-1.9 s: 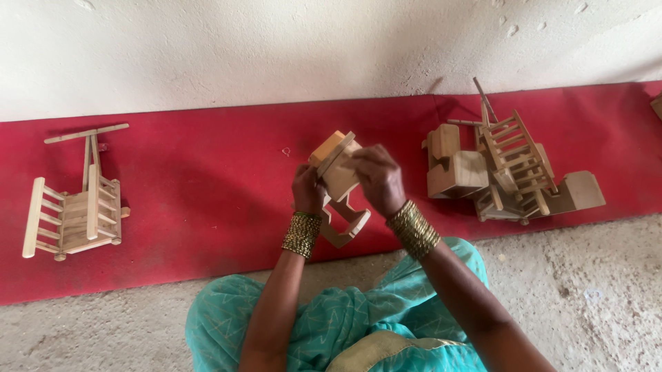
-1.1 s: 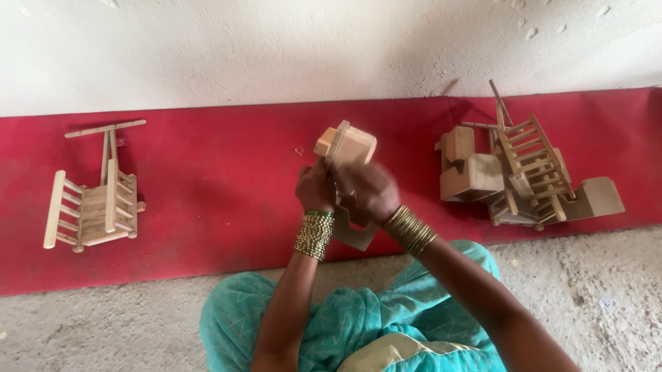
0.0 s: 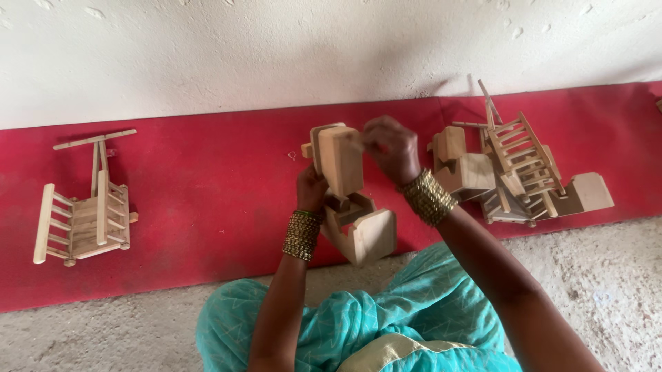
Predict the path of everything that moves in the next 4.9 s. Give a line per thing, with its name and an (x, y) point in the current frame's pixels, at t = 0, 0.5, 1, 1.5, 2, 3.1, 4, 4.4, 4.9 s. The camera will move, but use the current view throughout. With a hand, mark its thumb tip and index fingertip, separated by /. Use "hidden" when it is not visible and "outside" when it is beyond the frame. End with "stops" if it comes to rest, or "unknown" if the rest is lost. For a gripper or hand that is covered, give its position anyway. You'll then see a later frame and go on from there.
wooden toy truck: (348, 192) (338, 162) (320, 152) (319, 169) (312, 171) (319, 174) stops
small piece of sandpaper: (354, 143) (362, 104) (363, 142) (370, 133) (329, 136) (342, 155) (342, 147) stops
left hand: (328, 176)/(330, 159) (319, 151)/(320, 143) (317, 149)/(321, 146) (310, 165)/(309, 160) (300, 163)/(311, 159) (307, 169)/(313, 164) (313, 170)/(316, 165) stops
right hand: (360, 139)/(363, 143) (362, 107)/(356, 97) (364, 147)/(357, 137) (374, 135)/(375, 119) (328, 154)/(324, 138) (339, 161)/(342, 144) (348, 155)/(344, 151) stops

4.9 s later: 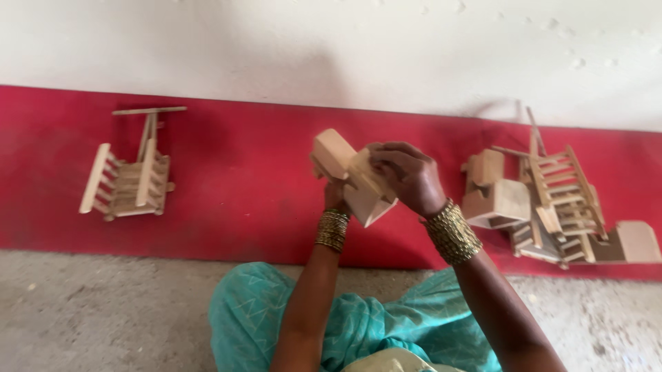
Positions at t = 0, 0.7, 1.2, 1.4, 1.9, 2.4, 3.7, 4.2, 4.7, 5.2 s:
wooden toy truck: (353, 177) (361, 179) (358, 179) (356, 179) (361, 179) (353, 179) (367, 185) (363, 185) (354, 187) (440, 163)
small piece of sandpaper: (376, 152) (386, 159) (382, 157) (382, 148) (391, 155) (369, 167) hidden hidden hidden hidden
right hand: (380, 164)/(375, 154) (388, 159)/(388, 157) (394, 155)/(397, 155) (402, 147)/(402, 147) (391, 150)/(393, 152) (381, 191)/(380, 178) (375, 218)/(380, 174) (364, 215)/(379, 176) (371, 199)/(392, 173) (439, 161)/(467, 153)

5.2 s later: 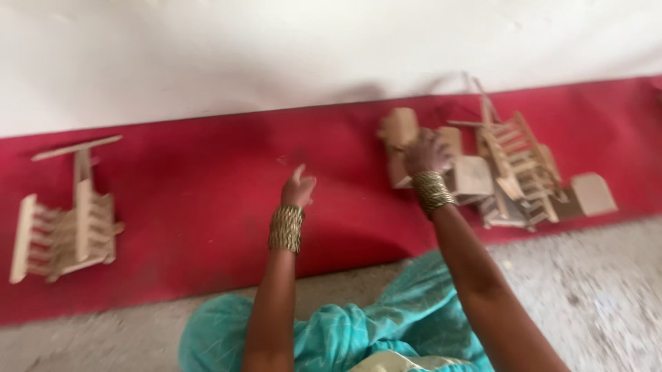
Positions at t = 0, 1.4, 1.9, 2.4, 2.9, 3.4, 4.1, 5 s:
wooden toy truck: (401, 147) (416, 152) stops
wooden toy bullock cart: (67, 234) (303, 183) (316, 186) (325, 193) (330, 198) stops
left hand: (313, 179)/(300, 165) (313, 158)/(307, 164) (330, 167)/(334, 176) (331, 179)/(336, 175) (322, 187)/(336, 193) (320, 192)/(332, 194) (315, 192)/(327, 192) (321, 188)/(332, 193)
right hand: (400, 144)/(426, 131) (362, 141)/(360, 134) (351, 194)/(340, 180) (340, 172)/(338, 155) (327, 178)/(324, 158) (326, 202)/(322, 188) (321, 217)/(319, 190) (335, 176)/(334, 176)

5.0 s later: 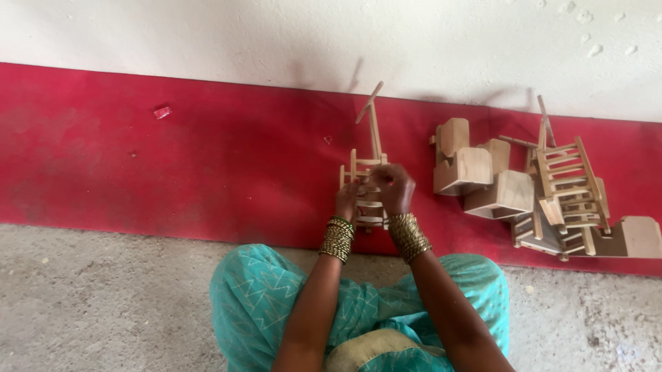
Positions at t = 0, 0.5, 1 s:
right hand: (373, 166)/(373, 165) (372, 156)/(368, 163) (372, 146)/(369, 152)

